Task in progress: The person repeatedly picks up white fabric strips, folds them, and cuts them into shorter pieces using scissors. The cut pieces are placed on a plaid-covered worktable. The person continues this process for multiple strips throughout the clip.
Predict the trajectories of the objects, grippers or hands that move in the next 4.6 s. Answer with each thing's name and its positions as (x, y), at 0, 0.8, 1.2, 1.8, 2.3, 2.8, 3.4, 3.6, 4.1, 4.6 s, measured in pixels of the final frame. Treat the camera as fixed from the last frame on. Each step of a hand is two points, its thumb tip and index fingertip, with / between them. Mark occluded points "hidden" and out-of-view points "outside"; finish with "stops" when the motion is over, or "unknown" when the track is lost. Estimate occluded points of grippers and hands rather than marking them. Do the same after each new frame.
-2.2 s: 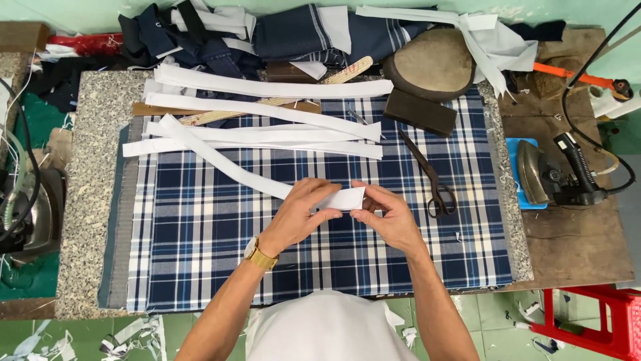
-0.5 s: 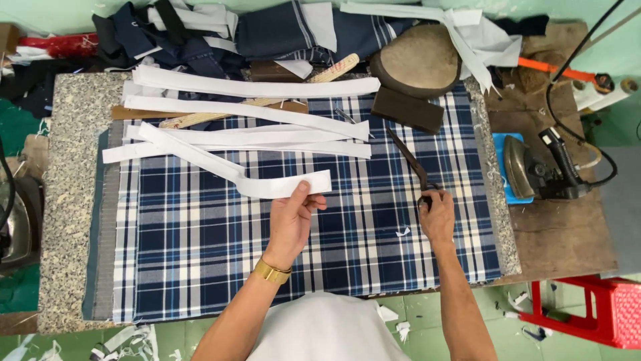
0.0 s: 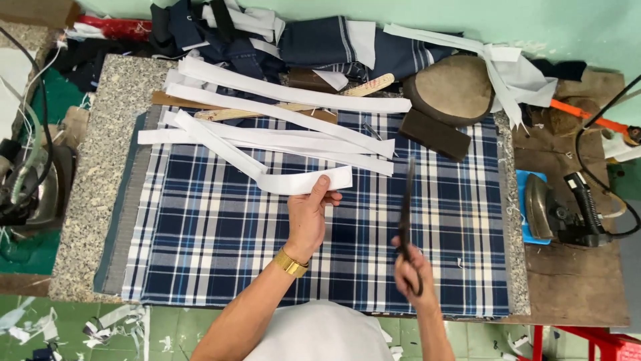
large black tailor scissors: (405, 236) (355, 256) (355, 255) (357, 243) (368, 236) (426, 189) (430, 184) stops
white fabric strip with square ends: (260, 178) (255, 175) (257, 173) (256, 176) (253, 178) (274, 188) (284, 166) (289, 151) (274, 154) (271, 159)
left hand: (325, 179)/(331, 173) (312, 177)/(317, 169) (315, 178)/(320, 172) (319, 187)/(327, 180) (317, 186)/(321, 182) (360, 225)/(358, 236) (298, 153)/(301, 153) (244, 113)/(242, 107) (285, 179)/(271, 168) (347, 190)/(355, 173)
right hand: (400, 257)/(391, 245) (383, 290)/(348, 275) (381, 289)/(346, 275) (385, 277)/(347, 259) (372, 267)/(356, 252) (427, 220)/(434, 204) (376, 202)/(382, 194) (386, 184)/(387, 180) (377, 175)/(379, 174) (372, 183)/(374, 180)

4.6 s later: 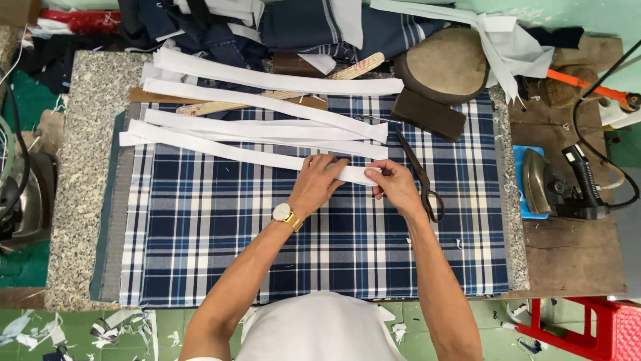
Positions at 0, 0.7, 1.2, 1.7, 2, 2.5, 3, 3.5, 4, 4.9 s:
white fabric strip with square ends: (255, 157) (268, 162) (278, 161) (269, 165) (268, 175) stops
long white fabric strip: hidden (246, 85) (103, 111) outside (140, 187) (259, 190) (270, 204) (250, 218) (269, 219) (266, 251)
left hand: (340, 180)/(348, 162) (250, 107)/(233, 91) unknown
right hand: (366, 172)/(367, 168) (392, 174)/(390, 164) (409, 158)/(407, 150) (396, 157)/(398, 155) (390, 177)/(396, 170) (371, 205)/(361, 200) (367, 220)/(363, 205) (353, 242)/(351, 231) (361, 233)/(359, 229) (346, 235)/(354, 221)

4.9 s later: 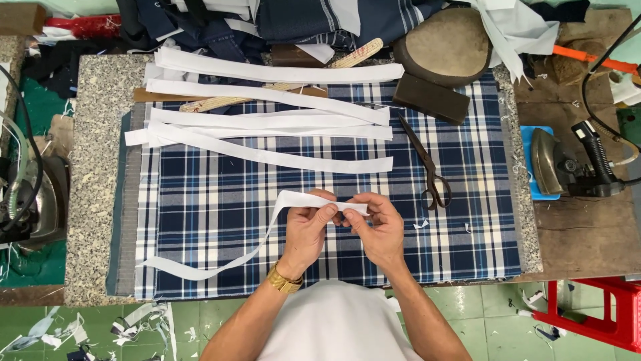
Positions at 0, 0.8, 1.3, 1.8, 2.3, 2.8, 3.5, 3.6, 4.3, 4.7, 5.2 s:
long white fabric strip: (268, 231) (266, 232) (270, 236) (271, 234) (262, 230) (264, 227) (259, 227) (260, 227) (265, 232) (269, 226) (246, 220)
left hand: (336, 203)/(336, 197) (332, 203)/(335, 197) (337, 203)/(341, 199) (337, 201)/(342, 198) (341, 205)/(344, 207) (336, 202)/(337, 215) (331, 201)/(333, 212) (331, 200)/(334, 210) (334, 203)/(337, 208) (338, 201)/(339, 206) (306, 188)/(305, 192)
right hand: (347, 212)/(355, 198) (347, 218)/(346, 199) (352, 211)/(346, 212) (352, 207)/(346, 212) (350, 208)/(343, 217) (348, 210)/(341, 215) (344, 210)/(342, 214) (344, 210)/(343, 214) (338, 207)/(340, 213) (339, 205)/(341, 213) (454, 241)/(455, 251)

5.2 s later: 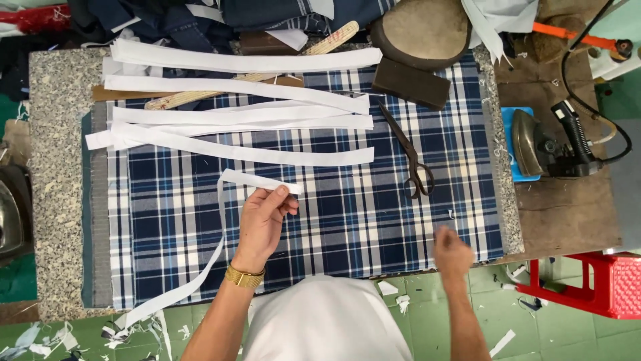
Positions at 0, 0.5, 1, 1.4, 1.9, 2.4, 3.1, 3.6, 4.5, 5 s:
large black tailor scissors: (413, 155) (415, 159) (416, 186) (356, 224) (334, 220) (332, 220) (332, 219) (331, 219) (334, 216) (338, 211)
long white fabric strip: (222, 226) (228, 197) (225, 200) (214, 198) (224, 208) (223, 211) (224, 212) (225, 212) (225, 211) (229, 209)
left hand: (284, 188)/(284, 192) (326, 182)/(330, 179) (321, 172)/(325, 165) (318, 168)/(323, 169) (311, 170)/(315, 168) (311, 172)/(316, 173) (311, 172)/(317, 171) (311, 172)/(319, 171) (311, 173)/(317, 172) (316, 173)/(324, 175)
right hand: (439, 229)/(441, 237) (415, 182)/(415, 171) (398, 203)/(398, 207) (361, 256)/(340, 212) (343, 257)/(329, 209) (342, 256)/(330, 209) (339, 255)/(331, 209) (339, 254)/(331, 209) (346, 252)/(335, 211) (343, 247)/(340, 207)

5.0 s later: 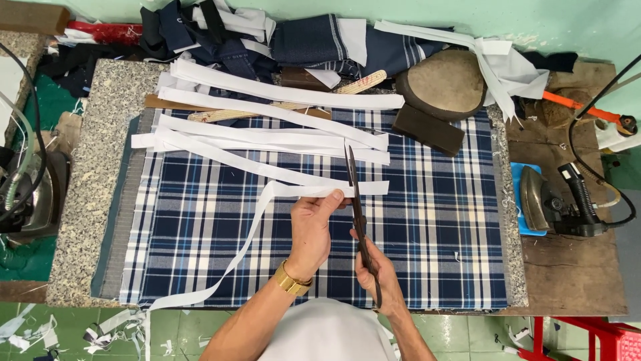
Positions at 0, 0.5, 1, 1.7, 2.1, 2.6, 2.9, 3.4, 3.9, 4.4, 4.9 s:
long white fabric strip: (257, 214) (255, 210) (255, 208) (253, 201) (252, 199) (252, 193) (255, 190) (258, 184) (260, 181) (263, 179) (265, 177)
left hand: (340, 192)/(346, 195) (340, 193)/(345, 195) (342, 194)/(347, 197) (342, 196)/(346, 196) (344, 198)/(348, 197) (344, 199)/(348, 199) (344, 199)/(349, 200) (342, 201)/(347, 202) (342, 203)/(347, 205) (341, 203)/(345, 209) (341, 205)/(344, 210)
right hand: (353, 267)/(353, 231) (363, 271)/(353, 233) (367, 274)/(354, 234) (371, 275)/(355, 236) (371, 276)/(355, 236) (373, 277)/(356, 237) (371, 277)/(357, 239) (370, 277)/(358, 242) (373, 280)/(359, 245) stops

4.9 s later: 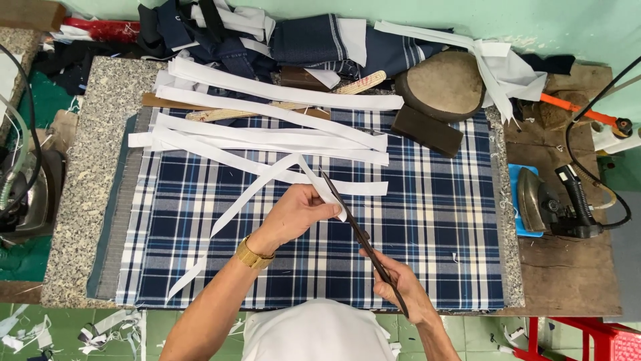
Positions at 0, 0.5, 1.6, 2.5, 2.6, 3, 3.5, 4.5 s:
large black tailor scissors: (362, 238) (367, 238) (443, 194) (443, 174) (443, 174) (443, 174) (443, 174) (435, 200)
long white fabric strip: (264, 178) (267, 177) (255, 201) (234, 194) (236, 195) (240, 194) (240, 190) (272, 144)
left hand: (341, 207)/(344, 212) (342, 207)/(345, 211) (342, 216)/(341, 219) (354, 237)/(351, 212) (354, 236)/(351, 212) (350, 239)/(351, 216) (347, 240)/(346, 222) (331, 199)/(330, 194)
right hand: (375, 283)/(359, 251) (373, 281)/(360, 251) (422, 215)/(432, 201) (397, 177)/(398, 175) (415, 189)/(416, 188) (425, 240)/(423, 235) (351, 222)/(358, 214) (427, 234)/(432, 225)

